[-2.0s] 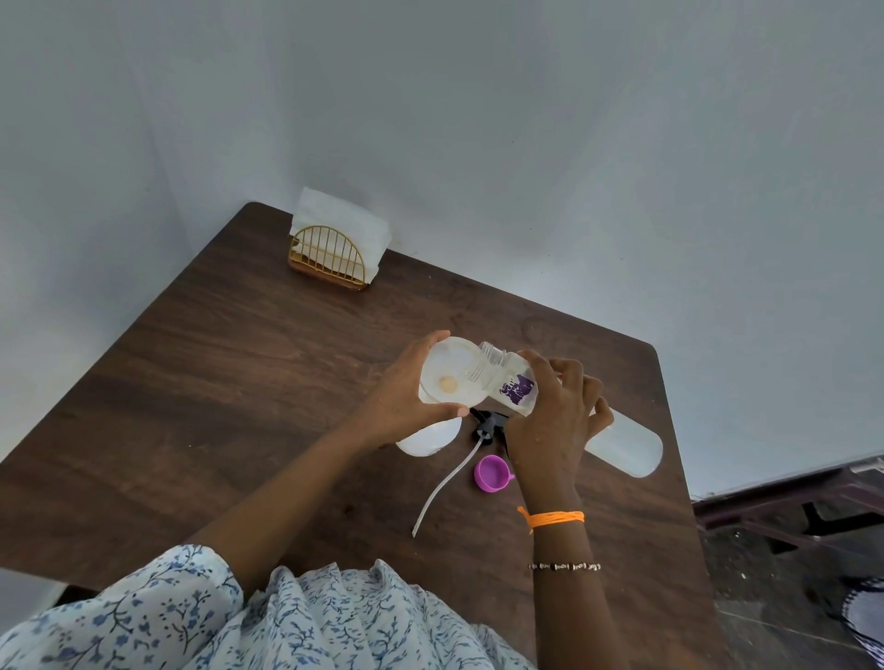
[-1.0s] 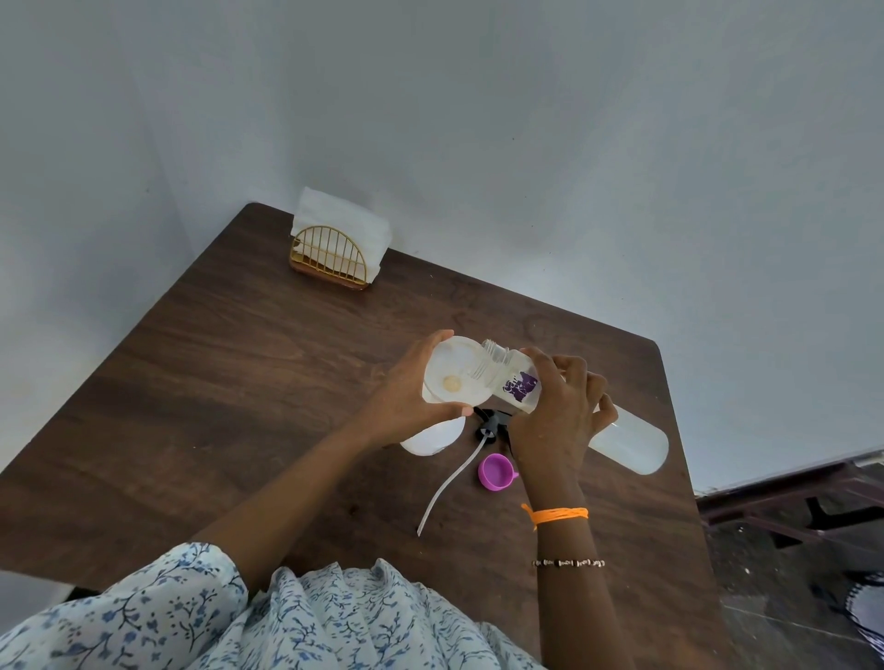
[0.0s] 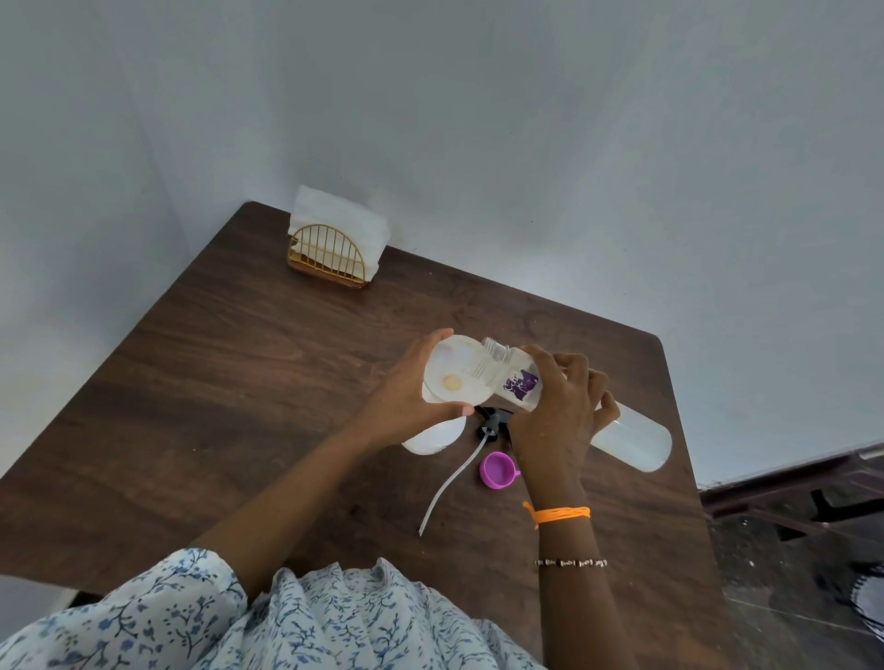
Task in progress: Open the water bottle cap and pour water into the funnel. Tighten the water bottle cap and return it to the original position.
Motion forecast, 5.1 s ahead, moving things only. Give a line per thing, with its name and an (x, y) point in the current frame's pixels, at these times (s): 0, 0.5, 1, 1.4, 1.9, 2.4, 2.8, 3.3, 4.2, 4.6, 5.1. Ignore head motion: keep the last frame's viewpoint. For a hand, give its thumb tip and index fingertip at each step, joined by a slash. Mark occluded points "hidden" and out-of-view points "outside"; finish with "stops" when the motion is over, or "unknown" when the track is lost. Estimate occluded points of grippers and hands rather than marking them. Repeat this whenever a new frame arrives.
clear water bottle: (576, 405) (575, 404) (576, 405) (577, 405) (577, 404) (577, 404) (578, 406) (564, 409) (583, 309) (599, 222) (559, 162)
left hand: (474, 406)/(452, 327) (471, 406)/(450, 327) (473, 405)/(451, 327) (474, 405)/(452, 327) (473, 404)/(452, 326) (472, 405)/(450, 327) (472, 405)/(450, 328) (473, 405)/(451, 327) (485, 379)/(457, 315) (514, 318)/(492, 244) (528, 275)/(520, 225)
right hand: (522, 406)/(527, 348) (522, 406)/(525, 349) (523, 406)/(527, 348) (525, 408)/(526, 348) (522, 405)/(527, 347) (524, 405)/(527, 348) (524, 407)/(528, 348) (521, 400)/(532, 348) (553, 307)/(604, 278) (587, 203)/(672, 177) (636, 156)/(632, 141)

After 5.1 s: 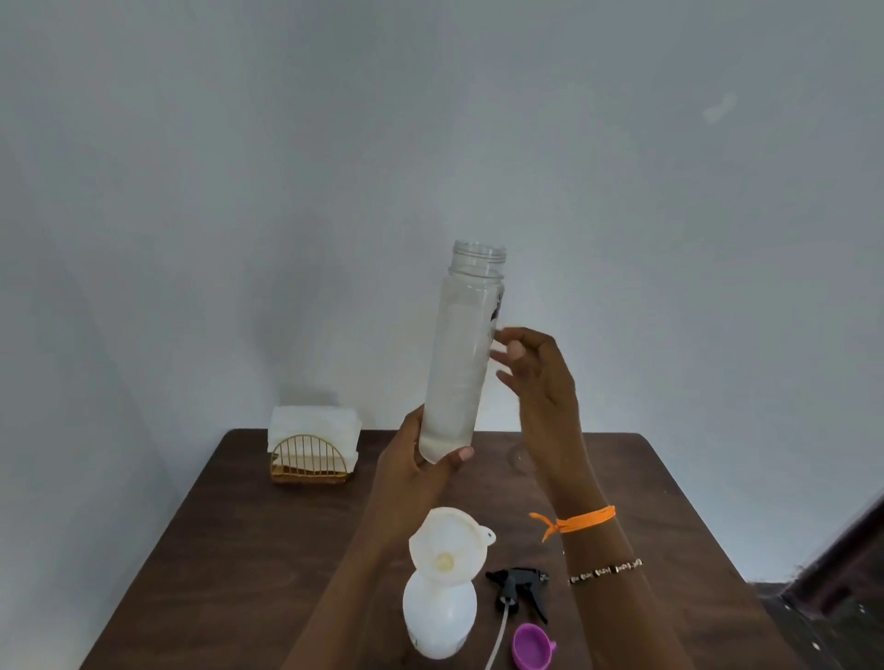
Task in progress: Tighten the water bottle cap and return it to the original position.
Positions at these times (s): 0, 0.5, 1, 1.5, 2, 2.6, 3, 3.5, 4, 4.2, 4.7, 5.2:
clear water bottle: (461, 354) (472, 378) (465, 385) (459, 342) (467, 295) (467, 288) (470, 284) (473, 297) stops
purple bottle cap: (532, 646) (530, 656) (518, 592) (538, 320) (518, 155) (494, 144) (487, 142) (493, 155) (512, 166) (503, 164) (498, 165) (493, 159)
left hand: (469, 446)/(450, 407) (479, 477)/(459, 437) (475, 479)/(456, 444) (468, 430)/(448, 396) (473, 383)/(449, 348) (469, 369)/(449, 328) (483, 364)/(442, 326) (479, 384)/(442, 334) (473, 384)/(442, 336) (484, 387)/(448, 337) (490, 382)/(446, 338) (483, 386)/(449, 338)
right hand: (505, 345)/(500, 334) (523, 624)/(523, 606) (512, 601)/(524, 576) (546, 325)/(550, 313) (514, 173)/(521, 148) (504, 157)/(489, 130) (502, 150)/(491, 127) (485, 164)/(486, 141) (534, 143)/(508, 134) (501, 168)/(500, 140) (502, 175)/(494, 145) (500, 161)/(497, 132)

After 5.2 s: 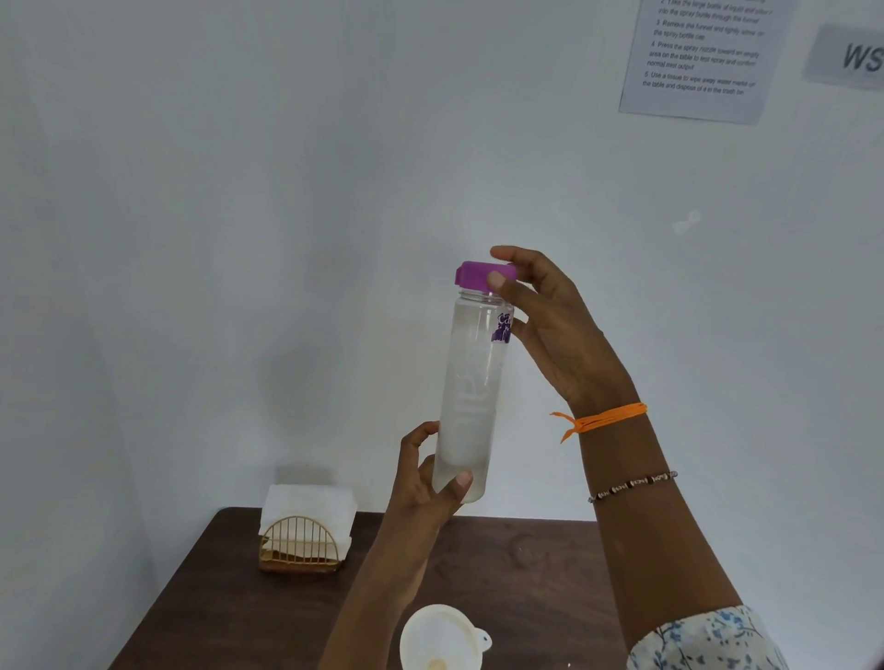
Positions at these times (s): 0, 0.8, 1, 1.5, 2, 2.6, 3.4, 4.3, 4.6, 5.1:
clear water bottle: (472, 385) (471, 385) (470, 386) (466, 383) (465, 382) (466, 385) (469, 391) (489, 408) (480, 399) (443, 442)
purple bottle cap: (485, 276) (487, 279) (485, 278) (480, 275) (480, 276) (485, 281) (488, 287) (516, 304) (507, 306) (452, 380)
left hand: (477, 474)/(446, 425) (475, 464)/(446, 425) (480, 463)/(443, 424) (471, 462)/(437, 419) (466, 468)/(437, 419) (465, 470)/(437, 421) (473, 475)/(443, 423) (484, 475)/(468, 434) (472, 466)/(458, 433) (437, 503)/(417, 469)
right hand: (492, 276)/(490, 251) (499, 274)/(494, 255) (483, 274)/(506, 247) (487, 261)/(505, 241) (498, 258)/(500, 248) (497, 275)/(492, 256) (493, 276)/(480, 258) (491, 292)/(490, 289) (480, 303)/(497, 294) (436, 407)/(451, 365)

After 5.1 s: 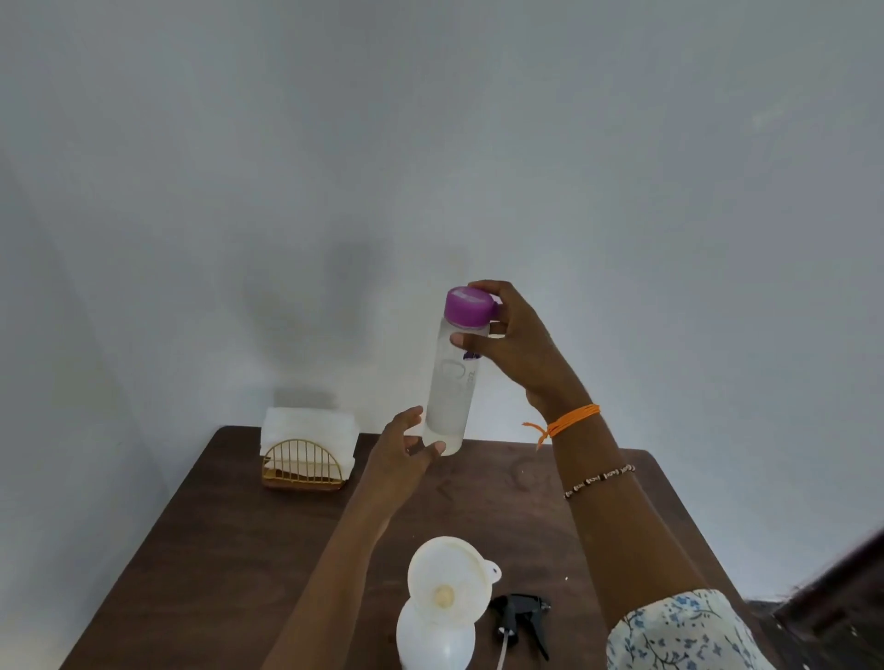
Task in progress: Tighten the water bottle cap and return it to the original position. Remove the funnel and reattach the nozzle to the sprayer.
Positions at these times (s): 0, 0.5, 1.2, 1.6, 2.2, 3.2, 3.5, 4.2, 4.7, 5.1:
clear water bottle: (456, 376) (409, 413) (389, 433) stops
purple bottle cap: (470, 307) (417, 374) (392, 395) stops
white plastic funnel: (450, 580) (450, 580) (450, 580) (450, 580) (450, 580) (483, 570) (482, 568) (491, 563) (452, 492) (437, 469)
left hand: (447, 439)/(425, 401) (402, 463)/(394, 444) (383, 476)/(377, 460) (391, 482)/(391, 468) (421, 609)/(433, 575) (448, 613)/(439, 582) (447, 612)/(437, 575) (448, 615)/(438, 577) (412, 544)/(420, 537) (410, 527)/(421, 521)
right hand: (449, 338)/(468, 288) (402, 401)/(421, 362) (377, 421)/(397, 385) (395, 419)/(416, 393) (473, 536)/(469, 520) (504, 567)/(495, 546) (498, 565)/(490, 544) (503, 569)/(497, 550) (471, 504)/(471, 487) (462, 476)/(450, 460)

